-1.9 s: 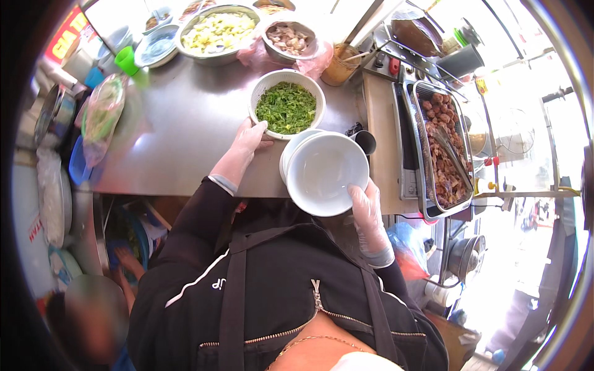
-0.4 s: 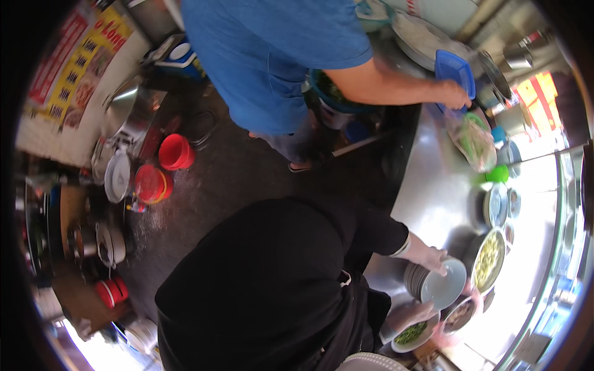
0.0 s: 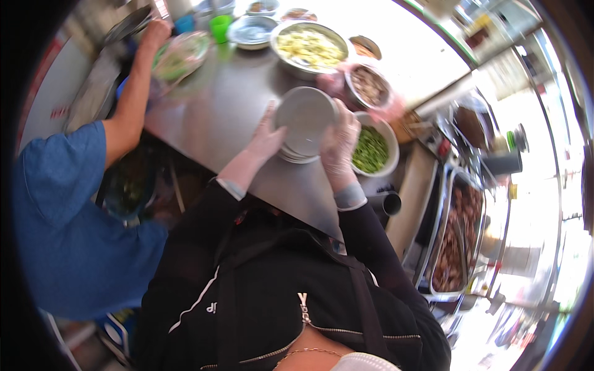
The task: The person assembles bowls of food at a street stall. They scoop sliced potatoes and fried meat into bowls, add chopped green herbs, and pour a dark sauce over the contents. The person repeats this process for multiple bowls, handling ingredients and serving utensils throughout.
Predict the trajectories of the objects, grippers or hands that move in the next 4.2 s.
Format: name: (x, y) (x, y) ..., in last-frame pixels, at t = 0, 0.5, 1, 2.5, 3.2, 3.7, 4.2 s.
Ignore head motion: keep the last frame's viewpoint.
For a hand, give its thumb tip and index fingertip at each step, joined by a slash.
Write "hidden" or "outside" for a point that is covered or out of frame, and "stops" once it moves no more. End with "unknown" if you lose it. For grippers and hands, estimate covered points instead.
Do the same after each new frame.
white ceramic bowl: (306, 121) (283, 128) (248, 110) (273, 83) (273, 74) (280, 66) (270, 67)
metal serving spoon: hidden (314, 63) (314, 63) (309, 60) (313, 59) (314, 45) hidden
scoop of potato slices: hidden hidden hidden hidden hidden (299, 48) (270, 74)
left hand: (285, 126)/(273, 103) (249, 132)/(264, 117) (222, 108)/(235, 103) (252, 81)/(264, 85) (256, 73)/(264, 77) (261, 63)/(269, 68) (253, 66)/(260, 68)
right hand: (334, 120)/(336, 101) (332, 104)/(328, 93) (331, 65)/(334, 67) (323, 67)/(319, 68) (326, 67)/(318, 67) (335, 57)/(331, 58) (328, 75)/(329, 72)

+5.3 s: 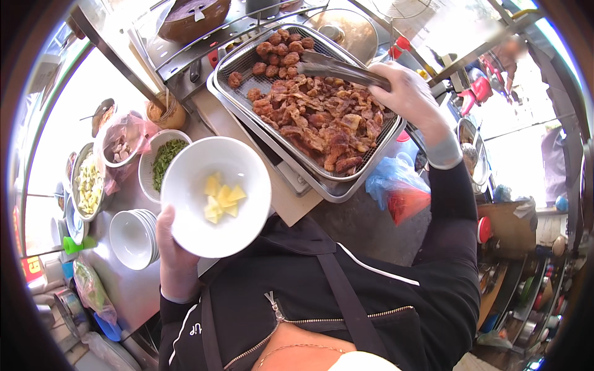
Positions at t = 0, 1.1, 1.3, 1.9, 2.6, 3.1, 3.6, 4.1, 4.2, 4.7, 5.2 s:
white ceramic bowl: (216, 197) (256, 173) (256, 170) (257, 160) (243, 165) (246, 160) (238, 171) (252, 169) (247, 171) (241, 176) (253, 171)
metal tongs: (343, 70) (346, 108) (316, 109) (317, 127) (332, 104) (332, 124) (335, 111) (330, 126) (342, 108) (338, 112) (313, 143)
scoop of potato slices: (222, 198) (263, 176) (262, 171) (261, 158) (246, 166) (248, 159) (241, 170) (238, 157) (236, 157) (230, 165) (240, 158)
fried meat slices: hidden (242, 188) (243, 186) (244, 179) (231, 182) (234, 177) (225, 187) (238, 184) (233, 185) (228, 191) (241, 187)
fried meat slice: hidden hidden hidden (276, 163) (262, 169) (262, 176) (252, 186) (266, 184) (262, 183) (257, 187) (270, 181)
left hand: (164, 205)/(190, 179) (219, 178)/(235, 158) unknown
right hand: (375, 89)/(371, 78) (382, 119)/(377, 106) (355, 109)/(353, 104) (374, 131)/(359, 109) (374, 109)/(369, 102) (383, 139)/(370, 118) (381, 117)/(374, 108) (379, 133)/(368, 116) (387, 123)/(377, 106) (385, 119)/(378, 109) (367, 147)/(353, 134)

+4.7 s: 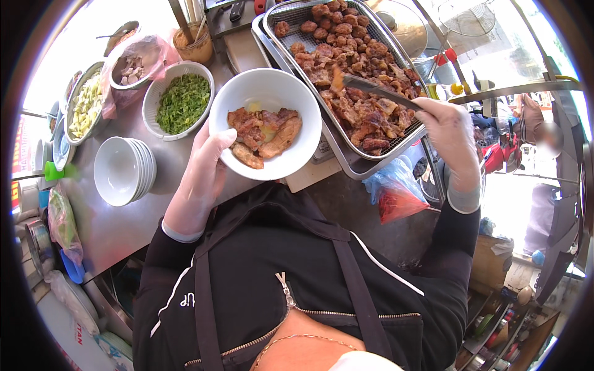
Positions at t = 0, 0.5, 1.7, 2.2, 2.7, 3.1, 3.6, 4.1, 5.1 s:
white ceramic bowl: (265, 124) (280, 121) (284, 111) (238, 123) (248, 127) (296, 147) (260, 158) (241, 164) (227, 153)
metal tongs: (381, 92) (356, 111) (374, 52) (345, 43) (366, 55) stops
scoop of potato slices: (256, 109) (270, 104) hidden hidden hidden hidden hidden hidden hidden
fried meat slices: (246, 136) (262, 135) (265, 126) (234, 144) (242, 147) (281, 163) (249, 170) (233, 176) (215, 171)
fried meat slice: (279, 140) (296, 137) (302, 128) hidden hidden hidden (269, 182) (254, 186) (244, 175)
fried meatball: hidden hidden (296, 89) (263, 106) (274, 121) (283, 133) (293, 148) (270, 150) (253, 137)
left hand: (232, 136)/(240, 102) (248, 132)/(256, 103) (250, 116)/(259, 93) (204, 135)/(214, 116) (233, 165)/(213, 113) (271, 188)/(267, 125) (227, 146)/(248, 130) (204, 166)/(225, 143) (186, 156)/(208, 138)
right hand: (422, 115)/(417, 103) (404, 133)/(396, 116) (412, 80)/(408, 59) (371, 63)/(372, 61) (352, 247)/(341, 252) (344, 321)/(335, 319) (303, 268)/(293, 271) (287, 269)/(278, 274) (323, 236)/(320, 234)

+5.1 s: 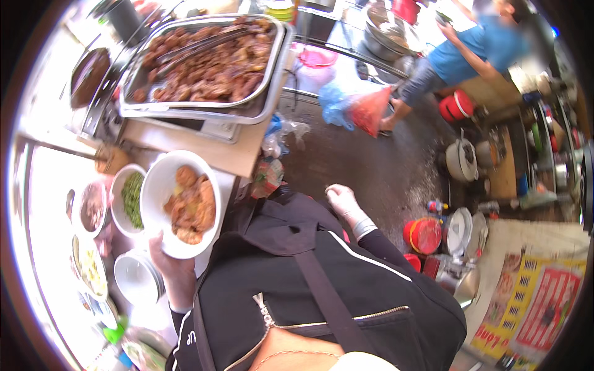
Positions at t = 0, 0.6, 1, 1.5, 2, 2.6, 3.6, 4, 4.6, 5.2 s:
white ceramic bowl: (181, 204) (188, 180) (179, 209) (168, 180) (169, 143) (174, 144) (180, 145) (180, 146) (171, 183) (160, 166)
metal tongs: (200, 48) (200, 48) (181, 57) (191, 26) (184, 25) (191, 11) (182, 83) (195, 109) (207, 26) (208, 17)
fried meat slices: (186, 223) (200, 191) (185, 224) (172, 198) (170, 165) (177, 166) (183, 165) (187, 166) (178, 203) (167, 185)
fried meat slice: (206, 206) (211, 184) (193, 199) (189, 172) (189, 138) (194, 138) (197, 140) (200, 140) (190, 175) (178, 160)
fried meatball: (186, 176) (177, 173) (164, 191) (161, 158) (160, 126) (166, 126) (162, 135) (164, 142) (156, 179) (145, 163)
fried meatball: hidden hidden hidden hidden (161, 44) (155, 155) (160, 155) (162, 162) (156, 199) (145, 182)
fried meatball: hidden hidden hidden hidden hidden hidden (171, 125) (170, 128) (163, 165) (151, 148)
left hand: (155, 232)/(163, 208) (180, 206)/(178, 176) (174, 243)/(165, 211) (152, 217)/(151, 192) (153, 177)/(151, 157) (156, 171)/(155, 151) (166, 170)/(158, 154) (170, 172)/(159, 156) (158, 214)/(154, 196) (150, 193)/(142, 172)
right hand: (329, 190)/(326, 190) (234, 20)/(230, 5) (222, 34)/(214, 25) (222, 17)/(220, 10) (219, 10)/(214, 8) (238, 2)/outside (227, 49)/(211, 47) (234, 56)/(215, 56) (243, 12)/(239, 9) (245, 4)/(242, 0)

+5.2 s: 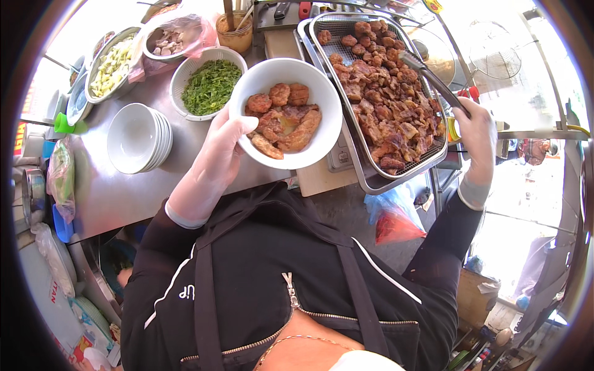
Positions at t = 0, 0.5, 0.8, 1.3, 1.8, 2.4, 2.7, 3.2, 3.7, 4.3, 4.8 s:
white ceramic bowl: (285, 113) (283, 110) (245, 118) (101, 140) (115, 131) (159, 101) (164, 100) (143, 106) (135, 108) (149, 103) (158, 97)
metal tongs: (434, 82) (384, 104) (405, 89) (405, 91) stops
small sauce spoon: (245, 19) (245, 19) (245, 19) (245, 19) (245, 19) (245, 19) (245, 19) (251, 22) (253, 32) (239, 39) (251, 36)
fried meat slices: (269, 132) (266, 130) (228, 142) (108, 161) (116, 152) (158, 120) (164, 124) (139, 131) (133, 134) (145, 129) (154, 122)
fried meat slice: (302, 132) (303, 132) (270, 136) (121, 132) (132, 126) (144, 117) (150, 112) (160, 105) (155, 106) (168, 103) (178, 100)
fried meatball: (279, 94) (278, 92) (240, 99) (92, 136) (104, 124) (146, 95) (155, 89) (131, 97) (124, 100) (139, 94) (148, 87)
fried meatball: (259, 103) (257, 100) (219, 110) (90, 156) (100, 144) (140, 111) (147, 107) (124, 116) (118, 120) (130, 114) (138, 107)
fried meatball: (298, 94) (298, 91) (261, 97) (98, 119) (111, 109) (123, 98) (130, 93) (141, 83) (134, 86) (149, 81) (160, 76)
fried meatball: (406, 59) (292, 116) (254, 123) (106, 135) (119, 128) hidden hidden hidden hidden hidden hidden
pinch of chopped herbs: hidden hidden hidden hidden (217, 72) (154, 89) (168, 112) (146, 109) (138, 112) (152, 106) (162, 102)
left hand: (255, 121)/(263, 90) (249, 121)/(263, 91) (202, 127)/(221, 98) (85, 175)/(89, 155) (93, 163)/(98, 140) (139, 120)/(144, 101) (146, 118)/(152, 96) (122, 135)/(126, 112) (114, 138)/(120, 119) (126, 131)/(132, 108) (135, 122)/(144, 101)
right hand: (457, 112)/(457, 104) (430, 143)/(429, 118) (435, 112)/(436, 97) (228, 53)/(231, 52) (218, 74)/(217, 72) (164, 77)/(155, 75) (163, 91)/(151, 92) (252, 35)/(253, 29) (260, 35)/(263, 32) (243, 30)/(246, 26) (266, 24)/(269, 26)

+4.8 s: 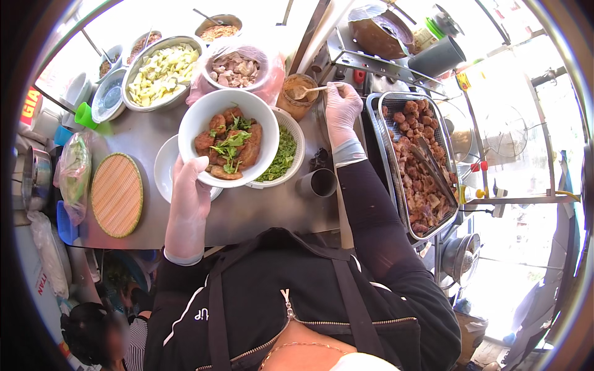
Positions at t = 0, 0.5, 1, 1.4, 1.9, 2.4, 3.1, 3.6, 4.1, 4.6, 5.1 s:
white ceramic bowl: (228, 137) (248, 134) (249, 128) (120, 31) outside hidden hidden hidden hidden hidden hidden
white ceramic bowl: (169, 167) (169, 167) (169, 167) (169, 167) (169, 167) (169, 167) (188, 170) (144, 158) (129, 192) (131, 171) (136, 156)
small sauce spoon: (312, 90) (318, 85) (323, 81) (309, 97) (303, 94) (303, 94) (303, 94) (303, 94) (303, 94) hidden hidden
fried meat slices: (221, 163) (238, 155) hidden hidden hidden hidden hidden hidden hidden hidden hidden
fried meat slice: (251, 147) (265, 145) hidden hidden hidden hidden hidden hidden hidden hidden hidden
fried meatball: (218, 123) (235, 121) hidden hidden hidden hidden hidden hidden hidden hidden hidden
fried meatball: (203, 141) (222, 136) hidden hidden hidden hidden hidden hidden hidden hidden hidden
fried meatball: (233, 115) (248, 115) hidden hidden hidden hidden hidden hidden hidden hidden hidden
pinch of chopped herbs: (232, 144) (250, 138) (253, 132) (123, 36) hidden hidden hidden hidden hidden hidden hidden
left hand: (203, 160)/(206, 134) (227, 149)/(226, 126) (225, 142)/(228, 121) (90, 60)/(116, 40) unknown
right hand: (328, 83)/(329, 84) (345, 82)/(345, 84) (352, 76)/(350, 80) (312, 91)/(334, 74) (342, 111)/(362, 88) (354, 140)/(370, 117) (411, 175)/(420, 159) (390, 145)/(387, 138) (188, 86)/(191, 83) (181, 75)/(184, 75) (181, 87)/(180, 90)

